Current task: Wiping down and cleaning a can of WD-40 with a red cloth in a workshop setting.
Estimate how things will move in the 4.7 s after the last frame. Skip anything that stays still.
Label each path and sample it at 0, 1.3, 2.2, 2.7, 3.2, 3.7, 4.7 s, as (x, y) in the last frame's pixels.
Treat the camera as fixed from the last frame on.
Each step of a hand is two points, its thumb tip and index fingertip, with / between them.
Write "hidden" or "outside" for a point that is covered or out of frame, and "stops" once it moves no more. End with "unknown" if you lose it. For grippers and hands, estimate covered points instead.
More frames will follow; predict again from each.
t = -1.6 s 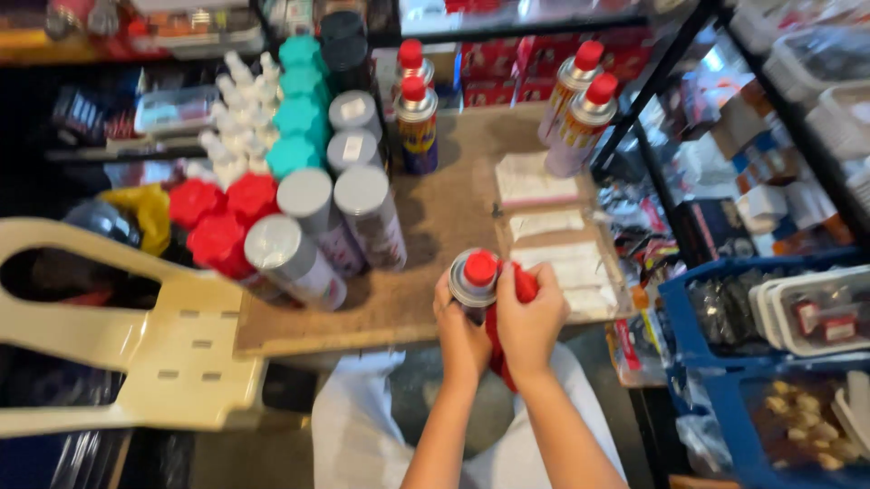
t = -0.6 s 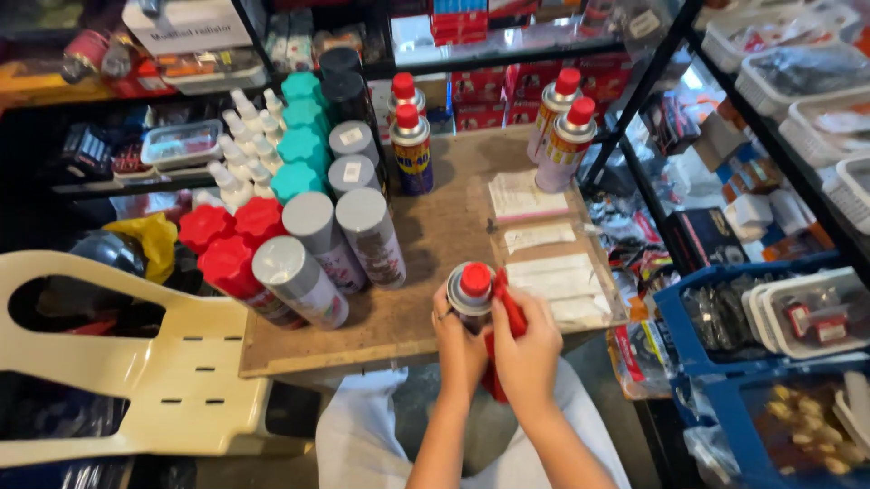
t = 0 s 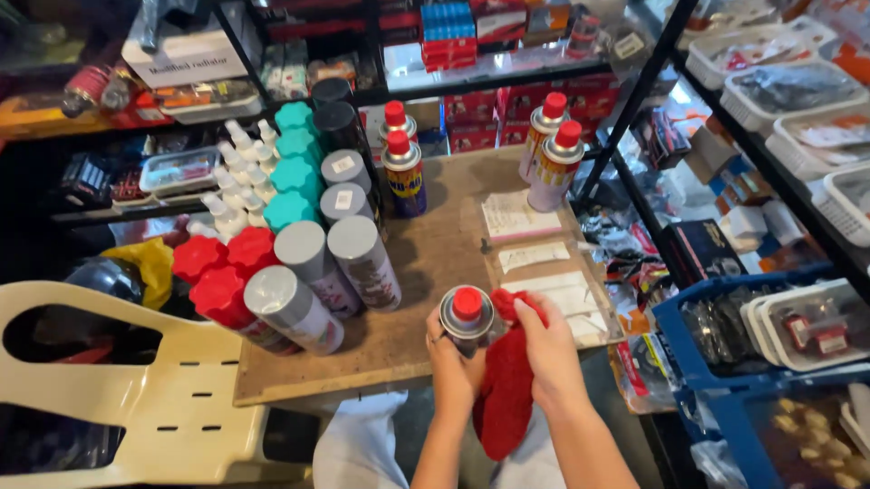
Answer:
WD-40 can with red cap: (465, 319) (461, 320) (464, 321) (448, 310) (441, 321) (443, 311) (441, 323)
red cloth: (506, 380) (492, 351) (498, 393) (524, 398) (503, 398) (536, 396) (488, 366)
left hand: (486, 338)/(446, 306) (488, 333)/(447, 306) (485, 334)/(447, 307) (480, 328)/(445, 313) (464, 325)/(451, 316) (449, 338)/(449, 337) (470, 347)/(432, 320)
right hand: (513, 304)/(510, 292) (483, 322)/(484, 294) (492, 323)/(488, 304) (446, 358)/(475, 319) (445, 367)/(474, 329) (455, 350)/(471, 325) (487, 349)/(484, 319)

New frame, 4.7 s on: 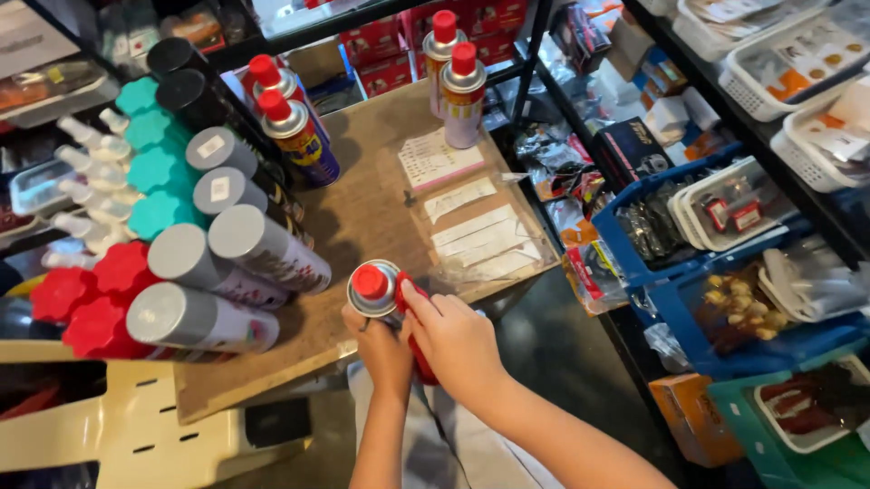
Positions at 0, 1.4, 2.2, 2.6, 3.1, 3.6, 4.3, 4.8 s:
WD-40 can with red cap: (375, 293) (390, 292) (389, 292) (391, 287) stops
red cloth: (417, 333) (427, 357) (452, 292) (422, 313) (437, 306) (453, 324) (475, 320) (440, 315)
left hand: (409, 311)/(365, 292) (418, 315)/(359, 291) (416, 314)/(350, 269) (420, 302)/(367, 283) (418, 305)/(367, 287) (424, 301)/(364, 287) (422, 301)/(365, 285) (419, 309)/(366, 287)
right hand: (415, 315)/(406, 286) (419, 309)/(406, 294) (456, 215)/(453, 202) (414, 299)/(414, 284) (455, 272)/(471, 259) (481, 273)/(492, 262) (477, 288)/(492, 276) (434, 308)/(439, 295)

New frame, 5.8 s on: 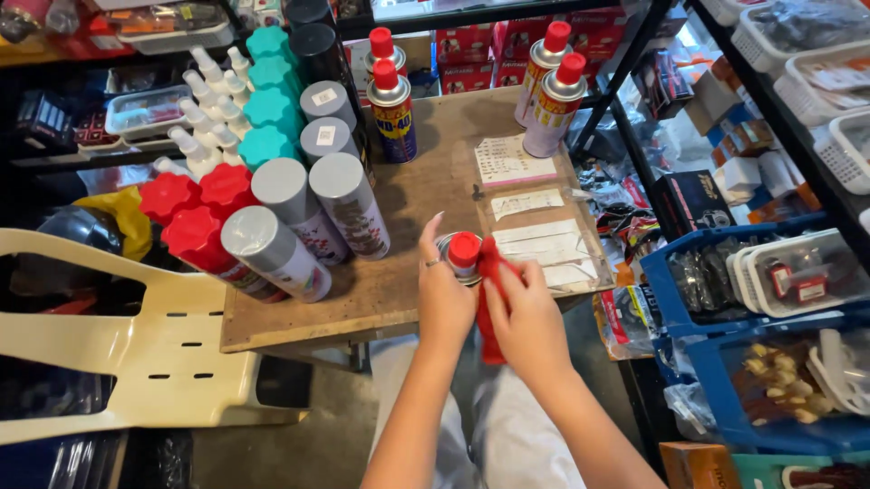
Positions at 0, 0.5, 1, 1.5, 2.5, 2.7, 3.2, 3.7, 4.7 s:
red cloth: (492, 299) (499, 290) (567, 328) (569, 334) (509, 307) (501, 304) (499, 305) (533, 304) (581, 274)
left hand: (489, 273)/(436, 217) (489, 282)/(439, 217) (498, 277)/(442, 223) (498, 267)/(453, 227) (494, 292)/(453, 213) (494, 295)/(448, 211) (489, 281)/(448, 213) (487, 292)/(446, 224) (486, 285)/(449, 237)
right hand: (488, 284)/(491, 272) (491, 294)/(487, 263) (499, 296)/(490, 246) (499, 297)/(493, 251) (496, 272)/(493, 245) (490, 299)/(489, 258) (475, 300)/(487, 265) (491, 258)/(478, 242) (496, 265)/(488, 251)

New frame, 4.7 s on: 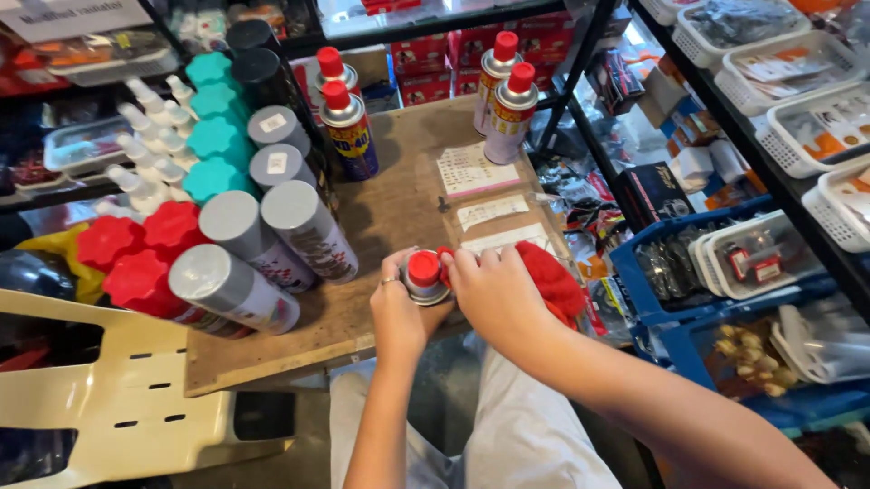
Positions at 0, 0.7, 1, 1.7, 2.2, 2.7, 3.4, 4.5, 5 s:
red cloth: (546, 278) (480, 253) (472, 293) (464, 267) (467, 276) (465, 273) (468, 281) (470, 349) (463, 303)
left hand: (455, 297)/(415, 253) (449, 300)/(405, 244) (457, 297)/(392, 246) (456, 293)/(372, 254) (456, 293)/(376, 250) (457, 296)/(368, 256) (461, 294)/(418, 257) (450, 311)/(402, 269) (456, 295)/(412, 247)
right hand: (463, 277)/(453, 264) (470, 233)/(457, 212) (471, 307)/(449, 283) (462, 288)/(450, 265) (462, 292)/(449, 262) (462, 291)/(449, 259) (463, 291)/(453, 261) (464, 328)/(464, 289) (458, 297)/(459, 279)

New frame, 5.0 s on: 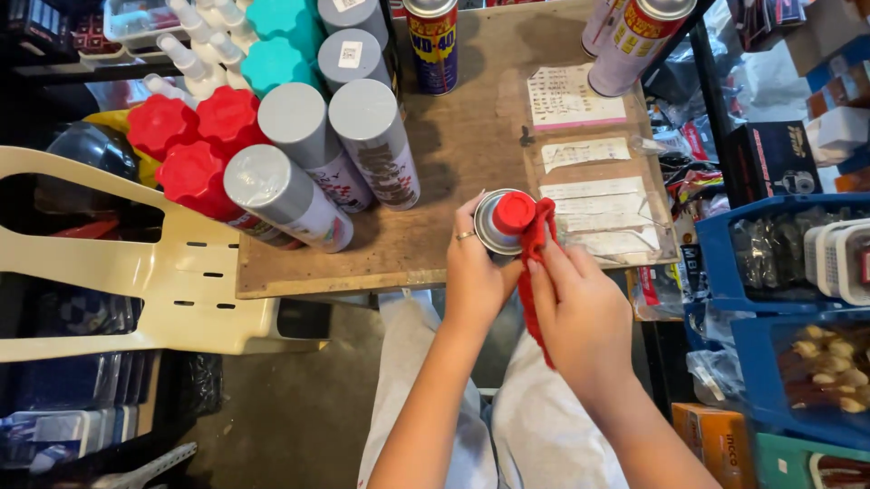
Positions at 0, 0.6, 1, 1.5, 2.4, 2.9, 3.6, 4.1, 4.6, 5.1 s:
WD-40 can with red cap: (504, 224) (500, 224) (503, 228) (513, 225) (510, 236) (515, 239) (530, 246) (520, 251) (507, 250) (499, 240)
red cloth: (536, 272) (530, 258) (542, 224) (556, 253) (580, 252) (513, 191) (520, 206) (564, 240) (529, 308) (522, 306)
left hand: (524, 259)/(484, 195) (533, 240)/(480, 201) (525, 264)/(491, 207) (524, 263)/(457, 184) (510, 284)/(518, 235) (512, 284)/(517, 225) (523, 287)/(526, 248) (528, 289)/(526, 223) (530, 260)/(489, 224) (517, 250)/(472, 223)
right hand: (531, 264)/(536, 244) (536, 275)/(538, 244) (546, 230)/(539, 217) (548, 215)/(542, 197) (518, 210)/(487, 205) (510, 189)/(493, 186) (501, 214)/(486, 227) (571, 243)/(545, 230) (548, 306)/(541, 265) (540, 287)/(536, 252)

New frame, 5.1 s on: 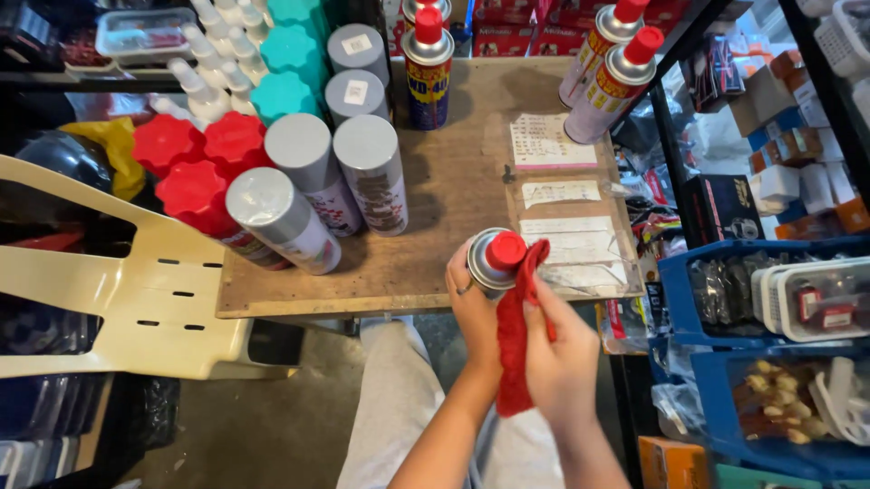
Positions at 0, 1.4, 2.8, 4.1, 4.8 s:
WD-40 can with red cap: (495, 262) (530, 282) (502, 250) (508, 255) (502, 247)
red cloth: (517, 326) (495, 271) (587, 340) (538, 294) (536, 272)
left hand: (512, 273)/(471, 245) (526, 313)/(526, 275) (532, 269)/(483, 230) (530, 279)/(487, 236) (523, 274)/(482, 236)
right hand: (534, 308)/(531, 275) (499, 280)/(484, 285) (594, 316)/(599, 306) (543, 276)/(544, 249) (517, 296)/(532, 286)

